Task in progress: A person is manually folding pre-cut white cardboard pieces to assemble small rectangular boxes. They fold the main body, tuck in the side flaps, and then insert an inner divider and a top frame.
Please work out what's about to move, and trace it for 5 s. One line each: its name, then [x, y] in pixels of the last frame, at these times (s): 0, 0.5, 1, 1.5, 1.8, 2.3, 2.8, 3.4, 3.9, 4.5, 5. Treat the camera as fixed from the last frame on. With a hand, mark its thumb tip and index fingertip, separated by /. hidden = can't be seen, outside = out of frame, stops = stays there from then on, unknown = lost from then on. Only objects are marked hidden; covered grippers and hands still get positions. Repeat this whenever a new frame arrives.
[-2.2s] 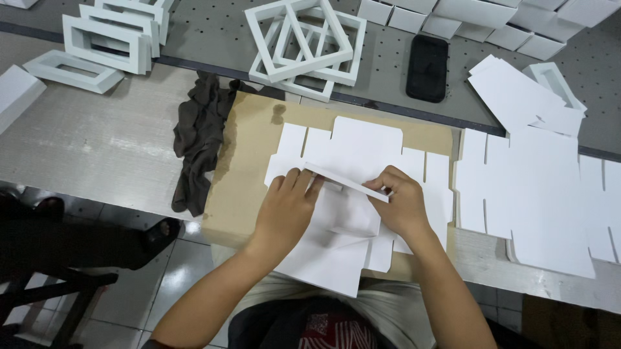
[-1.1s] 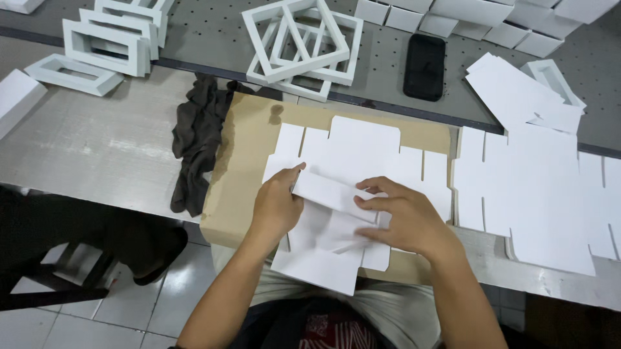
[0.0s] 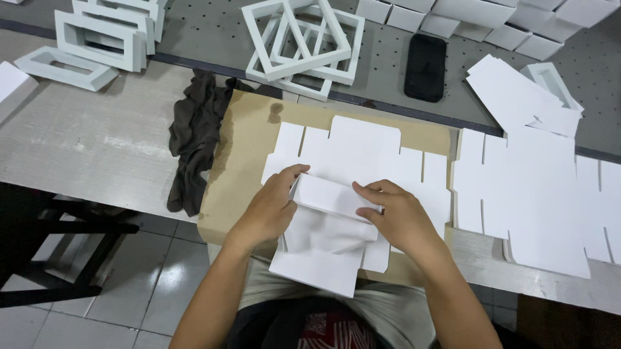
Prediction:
partly folded white cardboard box: [324, 231] [325, 232] [332, 233] [331, 233] [332, 233] [333, 234] [337, 230] stops
left hand: [288, 204]/[303, 169] [286, 202]/[307, 180] [304, 184]/[306, 195] [311, 191]/[316, 180] [319, 185]/[322, 177] [323, 187]/[325, 180] [328, 185]/[330, 178] [328, 184]/[331, 179] [329, 185]/[331, 180] [330, 184]/[330, 181] [326, 188]/[326, 188]
right hand: [361, 210]/[356, 187] [364, 212]/[361, 186] [377, 215]/[362, 182] [361, 202]/[361, 184] [358, 198]/[358, 181] [357, 191]/[356, 176] [364, 189]/[363, 180] [361, 193]/[362, 183] [360, 193]/[362, 183] [364, 190]/[366, 175] [358, 195]/[359, 186]

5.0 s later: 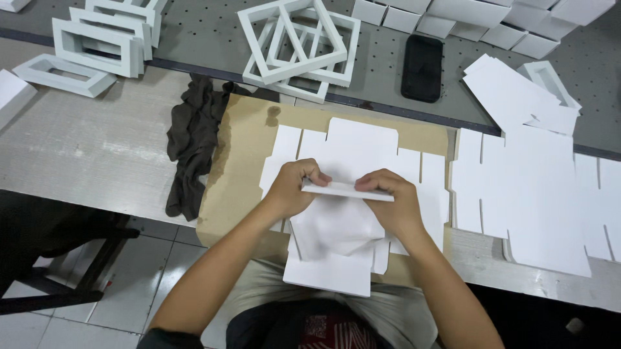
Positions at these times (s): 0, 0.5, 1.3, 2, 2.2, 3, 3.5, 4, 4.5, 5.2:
left hand: [323, 190]/[324, 189] [315, 214]/[316, 199] [323, 190]/[330, 182] [325, 190]/[338, 184] [329, 191]/[340, 183] [327, 193]/[339, 177] [329, 193]/[329, 171] [330, 180]/[327, 151] [329, 196]/[327, 152] [324, 187]/[333, 177]
right hand: [356, 197]/[357, 187] [366, 215]/[358, 203] [376, 211]/[366, 186] [382, 202]/[375, 179] [384, 202]/[375, 178] [391, 189]/[379, 175] [388, 194]/[396, 189] [378, 188]/[381, 187] [371, 199]/[376, 174] [380, 196]/[375, 186]

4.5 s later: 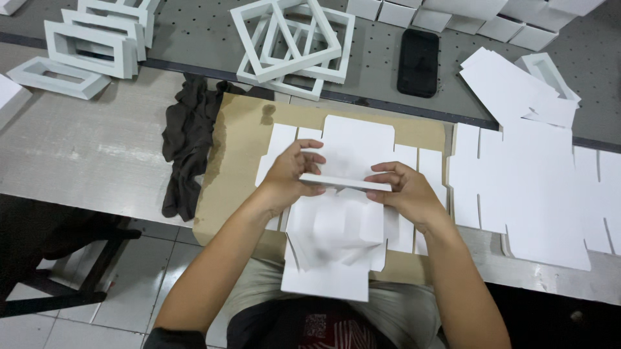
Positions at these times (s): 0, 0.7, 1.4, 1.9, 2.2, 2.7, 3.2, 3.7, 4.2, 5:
partly folded white cardboard box: [335, 233] [338, 227] [340, 228] [340, 227] [340, 226] [341, 224] [353, 213] [349, 228] [346, 227] [340, 233]
left hand: [325, 193]/[322, 149] [319, 185]/[328, 175] [322, 187]/[325, 176] [314, 176]/[321, 179] [307, 177]/[315, 184] [335, 185]/[339, 192] [338, 184]/[337, 193] [324, 182]/[327, 188] [325, 189]/[328, 192] [321, 192]/[327, 183]
right hand: [367, 196]/[372, 171] [376, 193]/[371, 183] [375, 198]/[372, 186] [380, 188]/[369, 176] [382, 192]/[372, 180] [385, 183]/[373, 180] [390, 195]/[395, 175] [380, 205]/[379, 149] [378, 196]/[374, 148] [377, 188]/[370, 167]

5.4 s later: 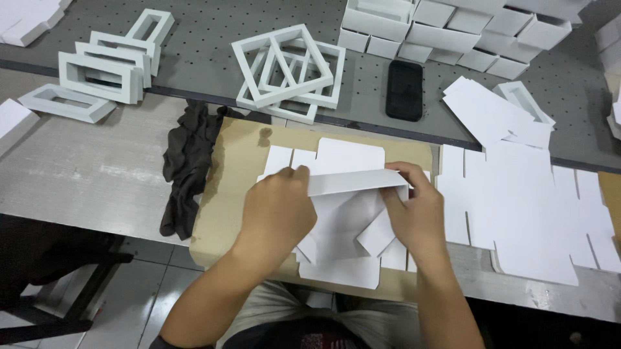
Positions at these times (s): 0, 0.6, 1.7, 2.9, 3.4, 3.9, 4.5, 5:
partly folded white cardboard box: [347, 221] [349, 221] [341, 224] [340, 233] [336, 235] [333, 234] [340, 197] [324, 148]
left hand: [284, 199]/[297, 182] [313, 193]/[323, 189] [312, 193]/[314, 182] [320, 192]/[320, 189] [318, 187]/[319, 188] [319, 183]/[331, 175] [312, 194]/[318, 150] [323, 197]/[278, 180]
right hand: [386, 187]/[386, 164] [396, 205]/[371, 170] [367, 187]/[357, 176] [371, 192]/[356, 182] [368, 195]/[355, 185] [360, 195]/[345, 183] [360, 192]/[371, 152] [367, 171]/[363, 163]

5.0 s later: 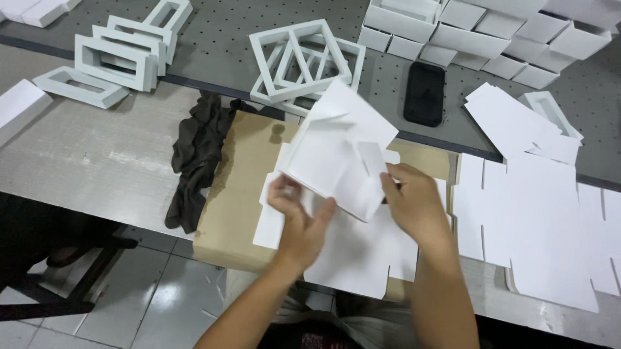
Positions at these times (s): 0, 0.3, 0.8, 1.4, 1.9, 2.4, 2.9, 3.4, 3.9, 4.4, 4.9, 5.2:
partly folded white cardboard box: [340, 150] [349, 205] [349, 215] [349, 217] [351, 221] [350, 231] [349, 237] [348, 240] stops
left hand: [335, 201]/[290, 180] [305, 205]/[307, 178] [316, 202]/[317, 201] [320, 206]/[318, 200] [319, 205]/[301, 175] [320, 209]/[317, 204] [308, 217]/[322, 210] [310, 231]/[312, 221] [324, 235]/[329, 213] [319, 293]/[314, 208] [314, 281]/[324, 213] [317, 222]/[327, 208]
right hand: [383, 177]/[379, 168] [386, 203]/[377, 197] [378, 211]/[374, 210] [374, 219]/[390, 196] [377, 222]/[394, 178] [375, 225]/[375, 219] [375, 226]/[377, 229] [381, 243]/[376, 236] [380, 243]/[371, 223] [384, 244]/[376, 222] [385, 239]/[379, 220] [389, 235]/[378, 218]

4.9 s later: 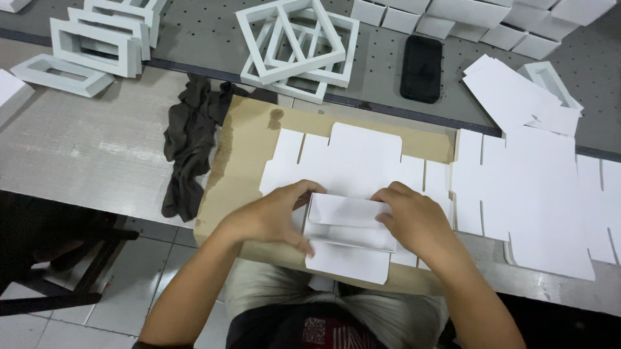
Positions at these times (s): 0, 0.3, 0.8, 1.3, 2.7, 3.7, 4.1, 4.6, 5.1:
left hand: [312, 262]/[320, 195] [313, 204]/[324, 190] [336, 200]/[330, 199] [322, 192]/[319, 197] [326, 198]/[329, 194] [313, 195]/[325, 188] [312, 198]/[335, 178] [327, 184]/[340, 170] [325, 184]/[342, 168]
right hand: [383, 218]/[376, 200] [387, 214]/[375, 198] [368, 212]/[364, 201] [383, 213]/[377, 203] [390, 190]/[384, 166] [386, 202]/[362, 177] [382, 198]/[368, 178] [381, 201]/[364, 178] [375, 199]/[365, 178]

